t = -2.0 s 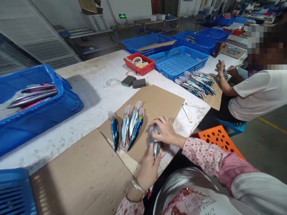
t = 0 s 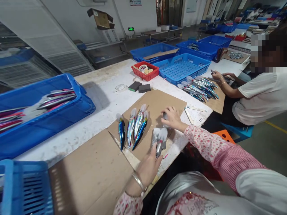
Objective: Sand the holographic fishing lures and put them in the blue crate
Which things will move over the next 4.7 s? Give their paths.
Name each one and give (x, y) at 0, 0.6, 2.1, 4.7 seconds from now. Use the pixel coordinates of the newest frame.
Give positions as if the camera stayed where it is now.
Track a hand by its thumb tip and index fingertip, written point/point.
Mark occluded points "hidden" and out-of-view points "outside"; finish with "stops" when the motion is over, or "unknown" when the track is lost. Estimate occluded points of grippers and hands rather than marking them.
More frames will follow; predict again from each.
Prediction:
blue holographic fishing lure: hidden (152, 145) hidden outside
small gray sanding sponge: (165, 116) (152, 126) (155, 125) hidden
right hand: (161, 121)/(161, 115) (152, 128)/(150, 123) (154, 128)/(152, 122) unknown

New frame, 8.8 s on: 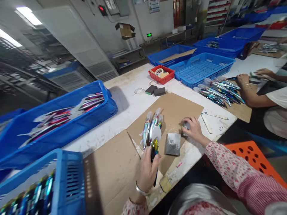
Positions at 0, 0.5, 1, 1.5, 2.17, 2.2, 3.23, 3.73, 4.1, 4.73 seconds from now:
blue holographic fishing lure: (155, 154) (174, 159) (175, 159) (176, 157) (175, 156) (175, 156) (174, 160) (172, 158) (171, 157) (173, 159)
small gray sanding sponge: (187, 125) (178, 128) (176, 136) (175, 129) (175, 128) (174, 127) (174, 140) (173, 128) (173, 130) (176, 126)
left hand: (156, 154)/(157, 147) (176, 159)/(170, 153) stops
right hand: (184, 127)/(183, 122) (175, 131)/(174, 125) (173, 135)/(171, 129) (173, 135)/(171, 129) (173, 135)/(171, 129) (173, 135)/(171, 129) (172, 139)/(169, 132) (168, 138)/(168, 131) (170, 138)/(168, 131) (173, 131)/(171, 126)

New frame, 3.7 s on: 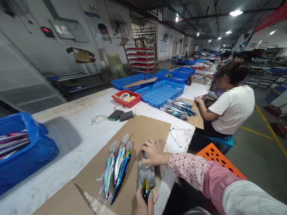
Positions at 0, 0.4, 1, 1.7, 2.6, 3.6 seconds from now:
blue holographic fishing lure: (149, 195) (148, 194) (149, 196) (140, 200) stops
small gray sanding sponge: (146, 155) (146, 157) (149, 151) (138, 170) (144, 166) (134, 175)
right hand: (142, 169)/(141, 160) (143, 169)/(141, 161) (146, 159)/(144, 153) (137, 177)/(132, 166) (139, 176)/(131, 168) (136, 180)/(129, 171)

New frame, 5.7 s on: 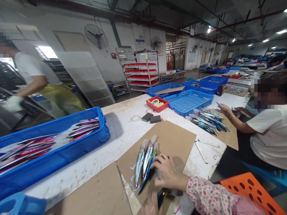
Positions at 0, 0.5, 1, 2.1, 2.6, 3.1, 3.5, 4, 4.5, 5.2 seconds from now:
blue holographic fishing lure: hidden hidden (161, 198) (174, 196) (174, 199) (172, 197) (172, 198) (170, 194) (174, 203) (173, 203)
small gray sanding sponge: (158, 173) (164, 168) (174, 152) (173, 157) (175, 171) (174, 160) (175, 147) (173, 154) (176, 167) (174, 167)
right hand: (161, 177)/(156, 166) (162, 177)/(157, 165) (168, 158)/(167, 151) (171, 166)/(169, 158) (171, 171)/(168, 162) (171, 170)/(168, 162) (173, 151)/(171, 144) (170, 156)/(169, 148) (172, 165)/(171, 157) (169, 165)/(168, 156)

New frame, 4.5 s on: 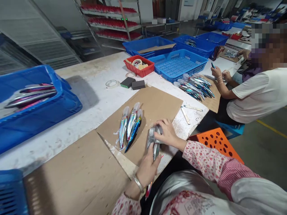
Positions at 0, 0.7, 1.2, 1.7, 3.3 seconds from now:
blue holographic fishing lure: (155, 155) (155, 156) (152, 154) hidden (151, 145)
small gray sanding sponge: (159, 130) (157, 130) (159, 120) (163, 112) (159, 123)
right hand: (154, 129)/(154, 122) (152, 129)/(151, 122) (156, 128)/(154, 121) (159, 116)/(158, 109) (153, 128)/(151, 122)

